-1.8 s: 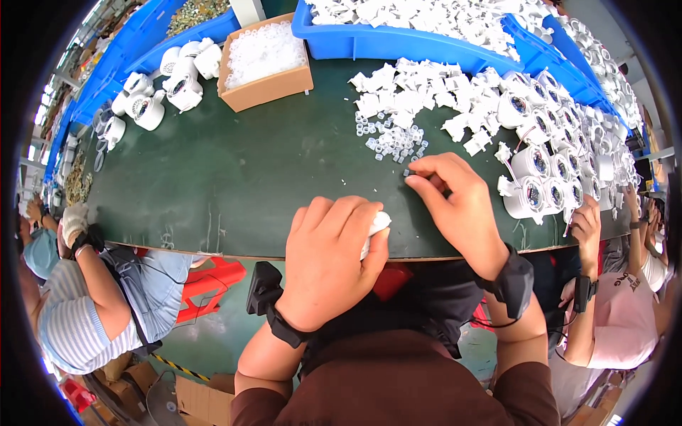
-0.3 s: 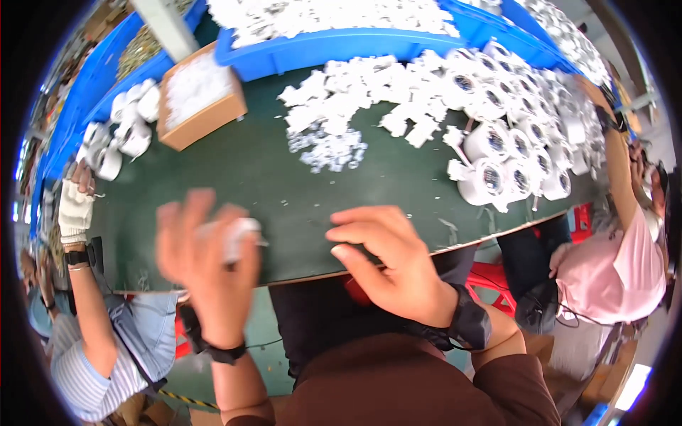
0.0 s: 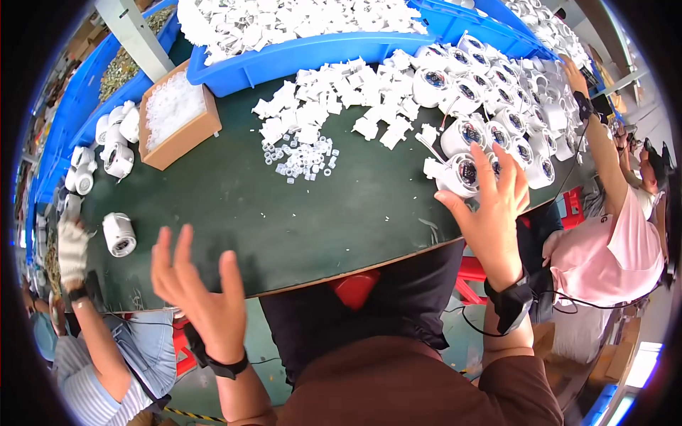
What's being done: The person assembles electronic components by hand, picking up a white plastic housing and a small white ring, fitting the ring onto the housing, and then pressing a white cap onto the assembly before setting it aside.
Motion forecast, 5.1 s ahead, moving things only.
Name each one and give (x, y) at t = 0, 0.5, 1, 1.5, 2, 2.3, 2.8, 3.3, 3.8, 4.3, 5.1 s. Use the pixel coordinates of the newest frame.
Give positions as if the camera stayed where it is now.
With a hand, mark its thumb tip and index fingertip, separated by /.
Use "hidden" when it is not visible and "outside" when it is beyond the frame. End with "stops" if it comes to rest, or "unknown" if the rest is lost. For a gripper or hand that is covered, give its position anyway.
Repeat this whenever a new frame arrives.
white cylindrical housing: (460, 176) (384, 205) (325, 258) (294, 257) (295, 261) (288, 273) (293, 276) (286, 276) (307, 294) (304, 299) (282, 258)
white cylindrical housing: (493, 168) (454, 175) (480, 183) stops
white plastic cap: hidden hidden hidden hidden hidden hidden hidden (386, 191) (335, 226) (327, 265) (296, 245)
bunch of white plastic caps: (384, 126) (384, 126) (384, 126) (384, 126) (384, 126) (384, 126) (380, 120) (360, 166) stops
left hand: (217, 259)/(181, 232) (370, 262)/(355, 232) (320, 238)/(307, 206) (312, 255)/(298, 226) (298, 254)/(297, 240) (301, 257)/(296, 245) (306, 262)/(302, 252) (299, 261)/(295, 251) (299, 263)/(315, 258) (313, 282)/(316, 267) (288, 261)/(283, 228)
right hand: (444, 197)/(477, 149) (379, 235)/(395, 173) (330, 275)/(336, 239) (328, 252)/(320, 208) (319, 245)/(316, 238) (347, 206)/(343, 201) (366, 141)/(376, 110) (382, 200)/(375, 181) (337, 234)/(330, 217) (343, 269)/(315, 257) (305, 270)/(290, 234)

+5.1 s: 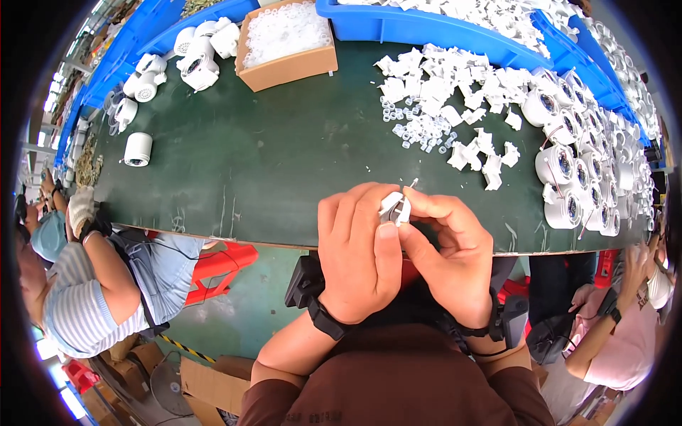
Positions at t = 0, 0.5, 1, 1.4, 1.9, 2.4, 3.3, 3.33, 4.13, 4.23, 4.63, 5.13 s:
white cylindrical housing: (390, 218) (390, 220) (371, 236) (380, 227) (376, 231) (384, 233) (370, 232) (356, 215) (149, 143) stops
white cylindrical housing: (554, 166) (554, 166) (554, 166) (554, 166) (554, 166) (554, 166) (554, 166) (554, 166) (521, 164) (521, 164) (603, 163) (582, 185)
white plastic cap: (402, 210) (399, 214) (377, 219) (391, 211) (399, 218) (396, 222) (377, 223) (363, 208) hidden hidden hidden hidden
small translucent ring: hidden hidden hidden (431, 152) (448, 164) (405, 220) hidden hidden hidden hidden hidden hidden
left hand: (391, 223)/(392, 188) (397, 225)/(392, 197) (390, 228)/(386, 203) (391, 223)/(387, 204) (394, 229)/(387, 210) (394, 228)/(392, 211) (359, 224)/(365, 209) (348, 218)/(355, 203) (415, 234)/(423, 197) (421, 236)/(429, 200) (427, 239)/(433, 205) (426, 243)/(433, 207)
right hand: (397, 238)/(400, 197) (392, 236)/(404, 201) (397, 238)/(399, 207) (442, 157)/(442, 151) (448, 181)/(447, 170) (413, 223)/(405, 209) (403, 224)/(395, 214) (403, 226)/(397, 216) (505, 180)/(527, 159) (504, 180)/(527, 154) (628, 180)/(619, 149) (606, 185)/(591, 163)

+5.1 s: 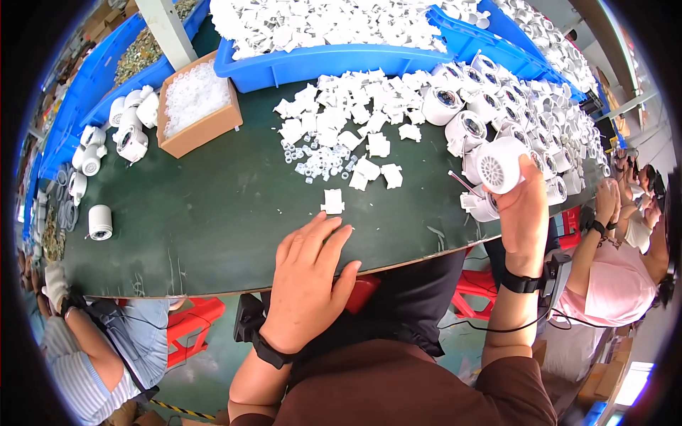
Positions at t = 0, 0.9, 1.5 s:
white cylindrical housing: (502, 165) (489, 164) (504, 179)
right hand: (529, 156)/(508, 140) (499, 172)/(490, 139) (504, 202)/(508, 155)

